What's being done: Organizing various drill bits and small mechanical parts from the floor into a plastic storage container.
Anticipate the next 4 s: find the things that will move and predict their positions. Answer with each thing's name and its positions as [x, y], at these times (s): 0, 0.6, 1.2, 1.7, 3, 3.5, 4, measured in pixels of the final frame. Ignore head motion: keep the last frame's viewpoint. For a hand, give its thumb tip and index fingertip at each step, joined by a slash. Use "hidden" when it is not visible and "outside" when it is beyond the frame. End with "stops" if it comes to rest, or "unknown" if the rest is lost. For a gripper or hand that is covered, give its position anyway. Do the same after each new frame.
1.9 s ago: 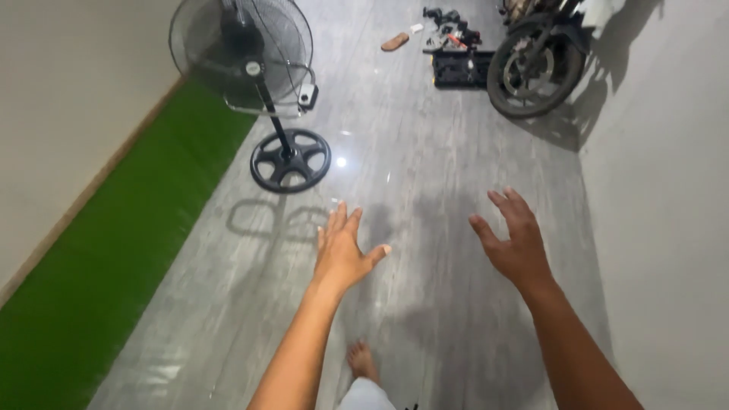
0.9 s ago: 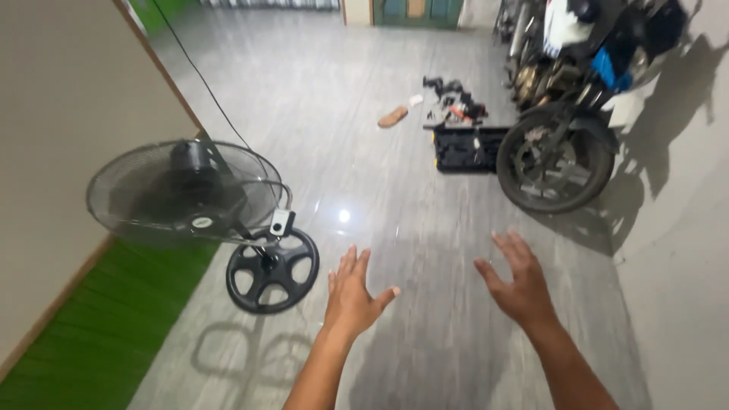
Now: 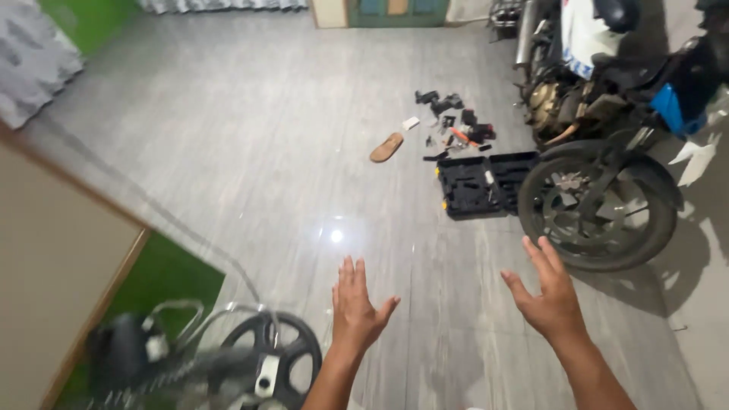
pair of black screwdriver bits: hidden hidden hidden [425, 57] [427, 133] [426, 136] [425, 139]
small bunch of dark screwdriver bits: hidden hidden hidden [434, 137] [434, 137] [433, 147] [434, 153]
left hand: [396, 301]/[358, 261] [419, 189]/[386, 162] [397, 108]/[371, 98] [415, 87]/[399, 82] [429, 138]/[423, 137] [428, 140]/[424, 141] [427, 143]/[425, 146]
right hand: [505, 272]/[526, 238] [500, 147]/[514, 124] [472, 68]/[483, 52] [476, 57]/[485, 48] [431, 141]/[437, 135] [433, 149]/[435, 148] [434, 155]/[436, 154]

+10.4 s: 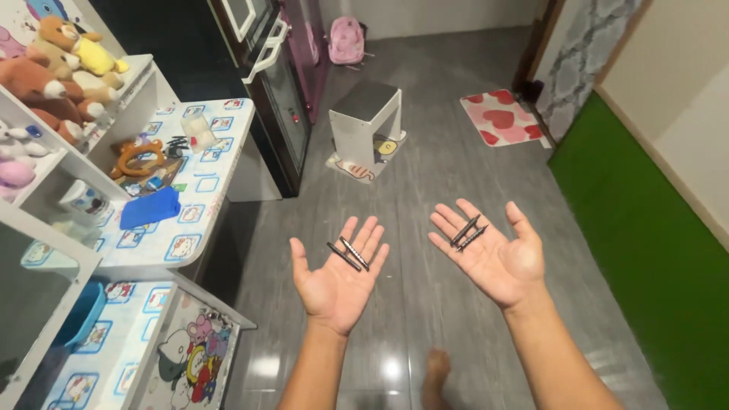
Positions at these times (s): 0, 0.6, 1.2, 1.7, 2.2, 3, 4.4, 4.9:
pair of black screwdriver bits: [349, 254] [310, 119] [234, 100] [190, 115] [185, 140] [184, 160] [172, 139] [178, 144]
small bunch of dark screwdriver bits: [468, 233] [389, 94] [290, 66] [221, 91] [184, 113] [185, 141] [187, 135] [185, 133]
left hand: [290, 239]/[356, 218] [265, 130]/[307, 119] [206, 117]/[236, 108] [182, 129]/[190, 126] [190, 148]/[185, 154] [198, 170]/[194, 170] [180, 148]/[183, 155] [186, 159]/[185, 162]
right hand: [508, 205]/[458, 200] [410, 71]/[381, 83] [301, 57]/[284, 67] [222, 93]/[213, 98] [189, 127]/[189, 129] [194, 153]/[193, 150] [194, 140]/[192, 140] [195, 139]/[192, 139]

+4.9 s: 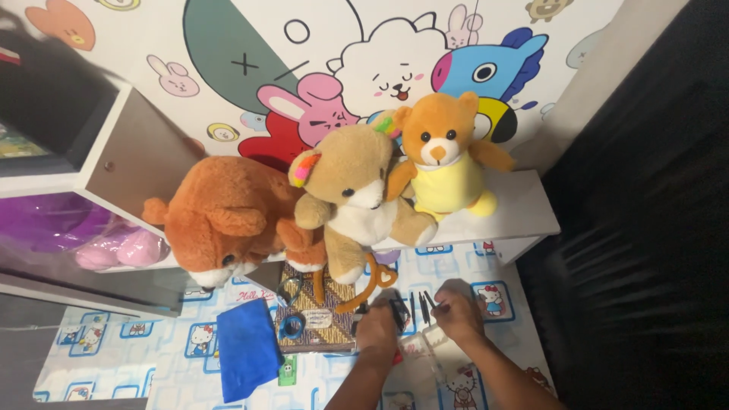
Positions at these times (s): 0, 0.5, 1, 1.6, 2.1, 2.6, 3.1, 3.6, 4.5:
pair of black screwdriver bits: [393, 310] [392, 313] [381, 327] [381, 327] [381, 327] [381, 327] hidden hidden hidden
small bunch of dark screwdriver bits: [428, 304] [425, 306] [410, 314] [410, 314] [410, 314] [410, 314] hidden hidden hidden
left hand: [385, 315]/[384, 311] [386, 313]/[385, 305] [477, 318]/[479, 311] [438, 330]/[425, 315] [385, 351]/[359, 334] outside outside unknown
right hand: [434, 312]/[436, 303] [432, 308]/[436, 300] [416, 309]/[417, 295] [416, 288]/[416, 281] [391, 304]/[390, 294] [312, 368]/[309, 353] outside outside outside

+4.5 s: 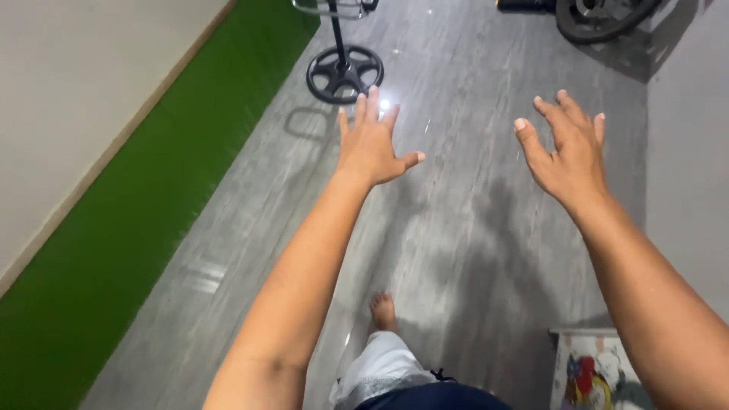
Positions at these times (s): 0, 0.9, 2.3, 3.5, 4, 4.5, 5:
left hand: [421, 161]/[394, 102] outside outside outside outside outside outside
right hand: [518, 131]/[535, 106] outside outside outside outside outside outside

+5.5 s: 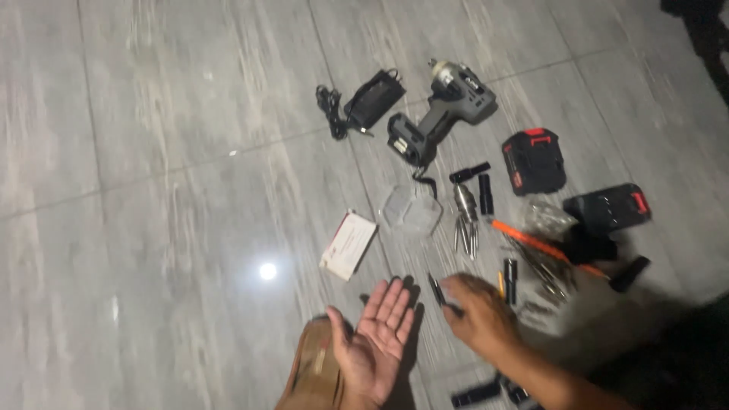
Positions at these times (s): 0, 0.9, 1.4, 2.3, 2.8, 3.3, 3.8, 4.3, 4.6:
black double-ended screwdriver bit: [435, 287] [410, 297] [383, 306] [402, 296] [401, 301] [399, 303] [396, 305] [390, 296] [380, 298]
black double-ended screwdriver bit: [442, 298] [436, 302] [432, 305] [402, 327] [401, 333] [399, 333] [395, 335] [388, 325] [377, 333]
pair of silver bits: [460, 237] [460, 237] [460, 237] [460, 237] [452, 238] [440, 245] [449, 251] [456, 262] [466, 264]
left hand: [328, 305]/[388, 280] [343, 300]/[411, 273] [319, 308]/[383, 277] [355, 292]/[401, 265] [339, 299]/[401, 273] [338, 300]/[401, 273] [337, 302]/[396, 277] [329, 294]/[392, 270] [301, 294]/[381, 267]
right hand: [447, 308]/[446, 285] [420, 307]/[420, 285] [438, 309]/[437, 303] [467, 247]/[471, 242] [448, 241]/[454, 237] [448, 253]/[442, 245] [455, 255]/[446, 246] [469, 248]/[447, 239] [510, 235]/[455, 229]

